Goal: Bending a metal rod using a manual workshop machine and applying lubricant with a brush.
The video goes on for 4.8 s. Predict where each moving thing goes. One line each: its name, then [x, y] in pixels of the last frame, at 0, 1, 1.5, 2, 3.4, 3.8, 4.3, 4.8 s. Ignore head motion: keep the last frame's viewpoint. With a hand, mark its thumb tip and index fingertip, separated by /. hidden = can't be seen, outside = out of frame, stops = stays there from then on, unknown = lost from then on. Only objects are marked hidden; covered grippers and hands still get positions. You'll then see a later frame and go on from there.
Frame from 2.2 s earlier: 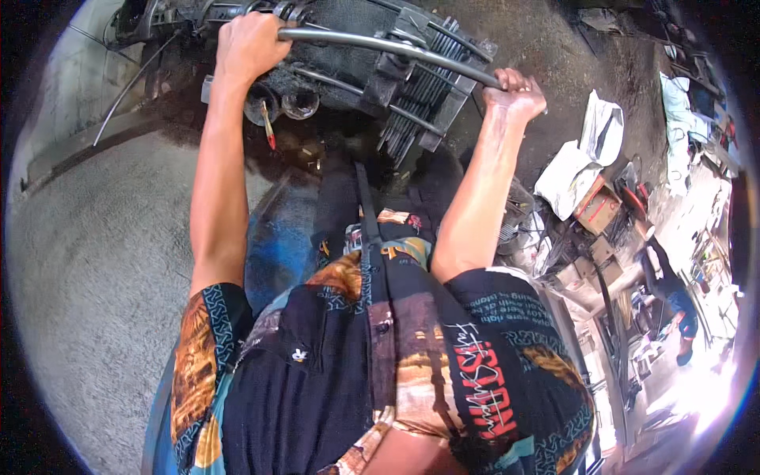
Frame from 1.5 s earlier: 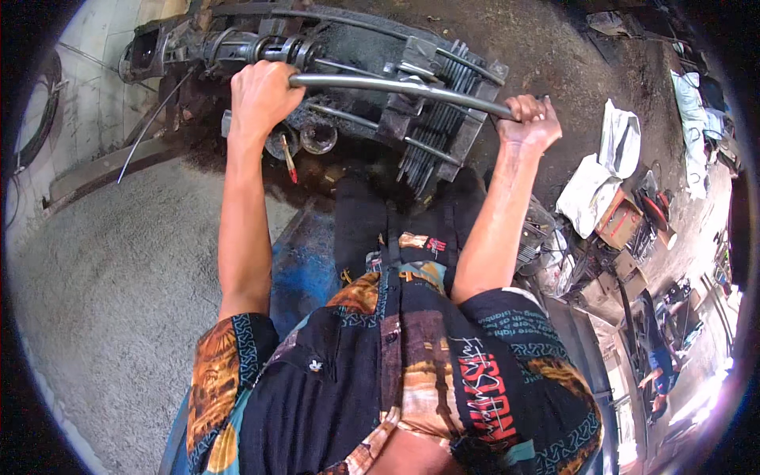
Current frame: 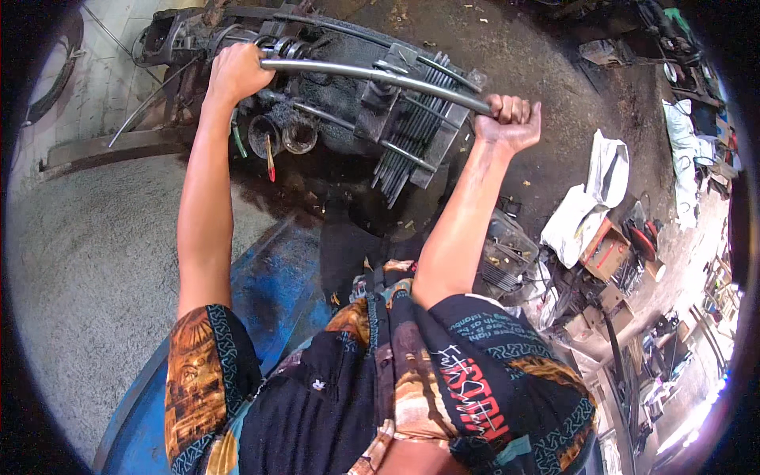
long thick steel handle bar: [380, 76] [395, 95] [429, 96] [450, 64] stops
thin metal rod: hidden hidden hidden hidden hidden hidden [514, 140] [425, 147]
left hand: [268, 62]/[259, 59] [296, 158]/[292, 156] [308, 165]/[314, 169] [229, 152]/[250, 162] [333, 198]/[327, 203] [334, 201]/[331, 208] [355, 171]/[346, 172] [318, 140]/[311, 128]
right hand: [543, 104]/[525, 122] [534, 19]/[537, 40] outside [435, 120]/[458, 131] [461, 116]/[462, 101] [483, 122]/[481, 100] [522, 152]/[522, 145] [427, 153]/[431, 155]

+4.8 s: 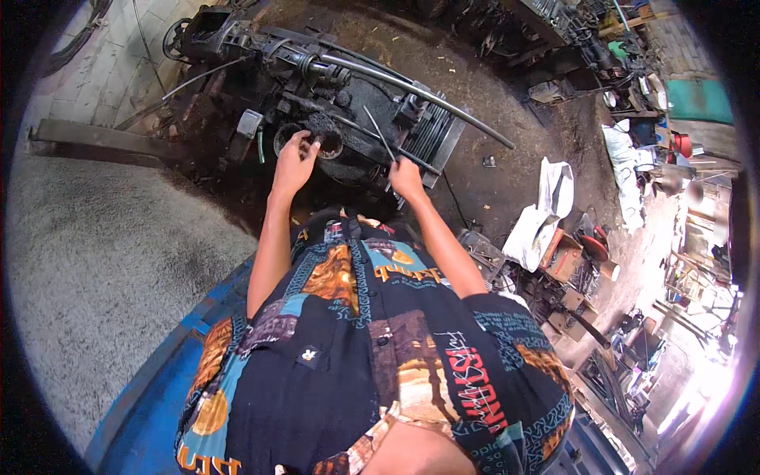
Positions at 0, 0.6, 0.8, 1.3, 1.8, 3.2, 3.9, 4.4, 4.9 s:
long thick steel handle bar: [422, 94] [422, 94] [422, 94] [422, 94] [422, 94] [415, 100] [390, 98] [411, 103] [411, 103]
thin metal rod: [393, 158] [379, 156] [365, 143] [435, 81] [401, 105] [446, 161] [436, 150] [431, 134] [424, 127]
left hand: [317, 145]/[309, 136] [269, 163]/[262, 158] [268, 161]/[263, 158] [305, 133]/[304, 126] [349, 81]/[360, 75] [393, 91]/[388, 80] [368, 85]/[369, 74] [418, 98]/[426, 81] [391, 98]/[389, 99]
right hand: [395, 163]/[397, 165] [370, 151]/[379, 151] [354, 149]/[368, 149] [448, 79]/[432, 74] [421, 104]/[408, 109] [446, 157]/[447, 157] [430, 139]/[426, 140] [425, 133]/[424, 120] [416, 127]/[420, 118]

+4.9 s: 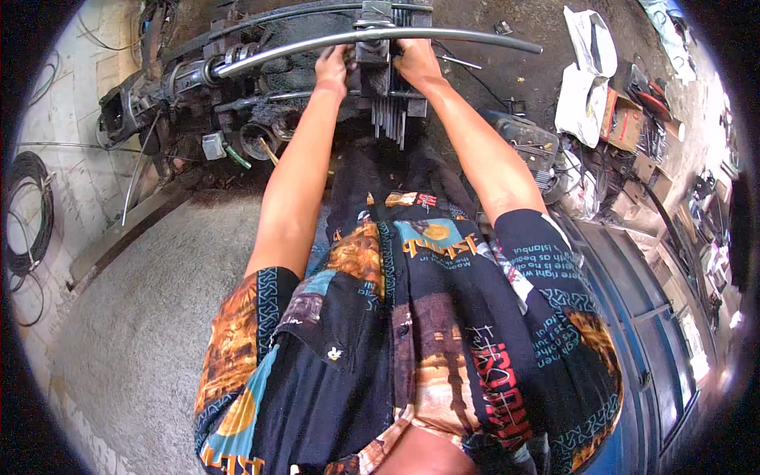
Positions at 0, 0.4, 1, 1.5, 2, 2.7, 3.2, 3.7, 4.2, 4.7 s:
long thick steel handle bar: [378, 33] [378, 33] [378, 33] [378, 33] [386, 8] [434, 10] [424, 14] [397, 11] [373, 17] [421, 17]
thin metal rod: [406, 47] [400, 46] [387, 41] [377, 38] [420, 28] stops
left hand: [345, 39]/[345, 40] [330, 36]/[329, 35] [315, 39]/[320, 39] [314, 47]/[318, 49] [306, 73]/[313, 73] [265, 94]/[281, 88] [314, 70]/[325, 68] [350, 99]/[337, 89] [288, 67]/[282, 77] [331, 50]/[321, 65]
right hand: [395, 55]/[394, 41] [400, 52]/[396, 40] [394, 53]/[391, 41] [416, 55]/[421, 41] [445, 21]/[456, 2] outside outside outside outside outside

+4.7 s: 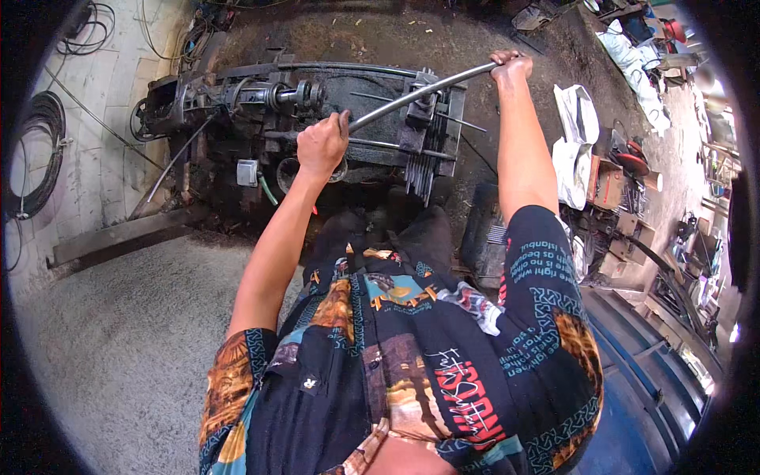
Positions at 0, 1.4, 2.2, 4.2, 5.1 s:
long thick steel handle bar: [422, 93] [415, 70] [372, 104] [382, 101] [382, 101]
thin metal rod: [420, 108] [420, 108] [389, 114] [374, 125] [374, 125]
red-handled brush: [313, 209] [313, 209] [313, 209] [335, 116] [304, 181]
left hand: [347, 114]/[337, 127] [336, 52]/[326, 61] [284, 110]/[272, 95] [265, 189]/[259, 175] [254, 224]/[245, 215]
right hand: [518, 51]/[515, 56] [538, 84]/[537, 89] [481, 111]/[469, 113] [340, 122]/[345, 120] [319, 187]/[318, 193]

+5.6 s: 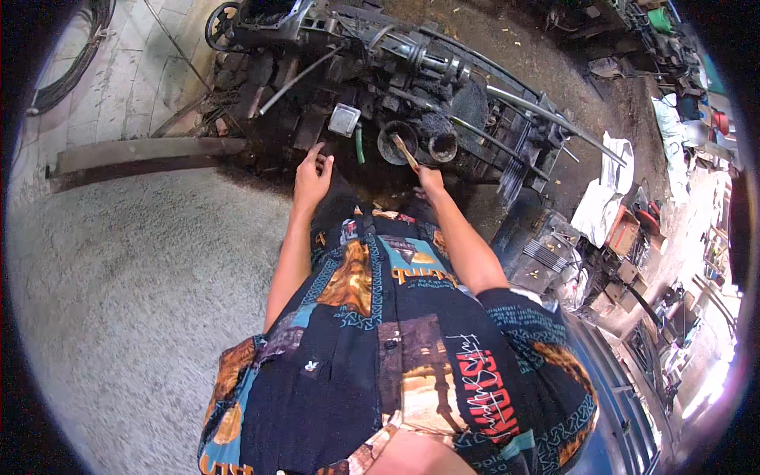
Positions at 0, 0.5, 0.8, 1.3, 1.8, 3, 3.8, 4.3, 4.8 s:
red-handled brush: [406, 154] [413, 160] [418, 163] [427, 169] stops
long thin metal lever: [297, 78] [297, 78] [284, 87] [250, 70] [262, 59] [226, 50] [257, 47] [312, 85] [336, 92]
dark rag: hidden [262, 80] [275, 78] [271, 83] [238, 31] [234, 37] [237, 30] [233, 63] [287, 81]
dark metal pulley wheel: [224, 26] [224, 26] [224, 26] [224, 26] [237, 41] [233, 39] [234, 36] [228, 38] [228, 38]
left hand: [332, 156]/[323, 144] [295, 110]/[293, 100] [288, 96]/[282, 74] [276, 98]/[269, 78] [246, 37]/[224, 34] [243, 39]/[229, 39] [244, 36]/[225, 34] [246, 66]/[226, 60] [298, 93]/[276, 82]
right hand: [415, 168]/[422, 174] [378, 88]/[360, 102] [367, 93]/[358, 95] [324, 98]/[324, 96] [313, 68]/[325, 58] [283, 66]/[284, 63] [298, 54]/[308, 47] [349, 121]/[361, 114] [369, 122]/[377, 117]

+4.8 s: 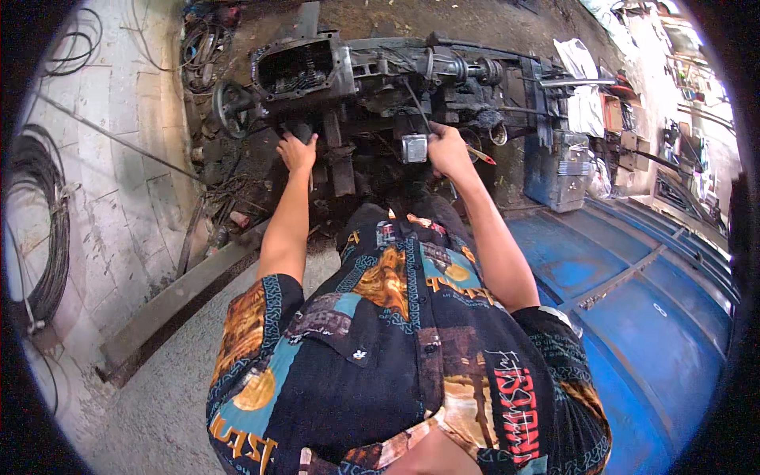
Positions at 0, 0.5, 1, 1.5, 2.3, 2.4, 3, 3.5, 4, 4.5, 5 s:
thin metal rod: hidden hidden hidden hidden [557, 85] [557, 85] [542, 79] [533, 79] [528, 78] stops
long thin metal lever: [427, 125] [409, 119] [427, 126] stops
dark rag: [298, 129] [283, 134] [294, 139] hidden hidden hidden hidden hidden hidden hidden hidden
green switch handle: [430, 164] [430, 164] [430, 164] [430, 164] [416, 156] [416, 153] [451, 156] stops
sliding metal vise carriage: hidden hidden hidden hidden [557, 89] [557, 89] [553, 87] [547, 74] stops
left hand: [315, 136]/[285, 135] [298, 138]/[273, 140] [315, 150]/[284, 143] [400, 151]/[386, 144] [416, 160]/[417, 165] [414, 153]/[417, 160] [460, 78]/[446, 78] [429, 43]/[420, 41] [432, 45]/[425, 37] [433, 46]/[425, 38] [438, 51]/[429, 41]
right hand: [433, 137]/[430, 129] [410, 121]/[404, 125] [437, 115]/[421, 125] [471, 118]/[470, 120] [506, 147]/[502, 141] [508, 143]/[503, 134] [564, 76]/[558, 74] [551, 68]/[538, 64] [540, 73]/[536, 73] [539, 73]/[526, 70] [547, 75]/[531, 73]

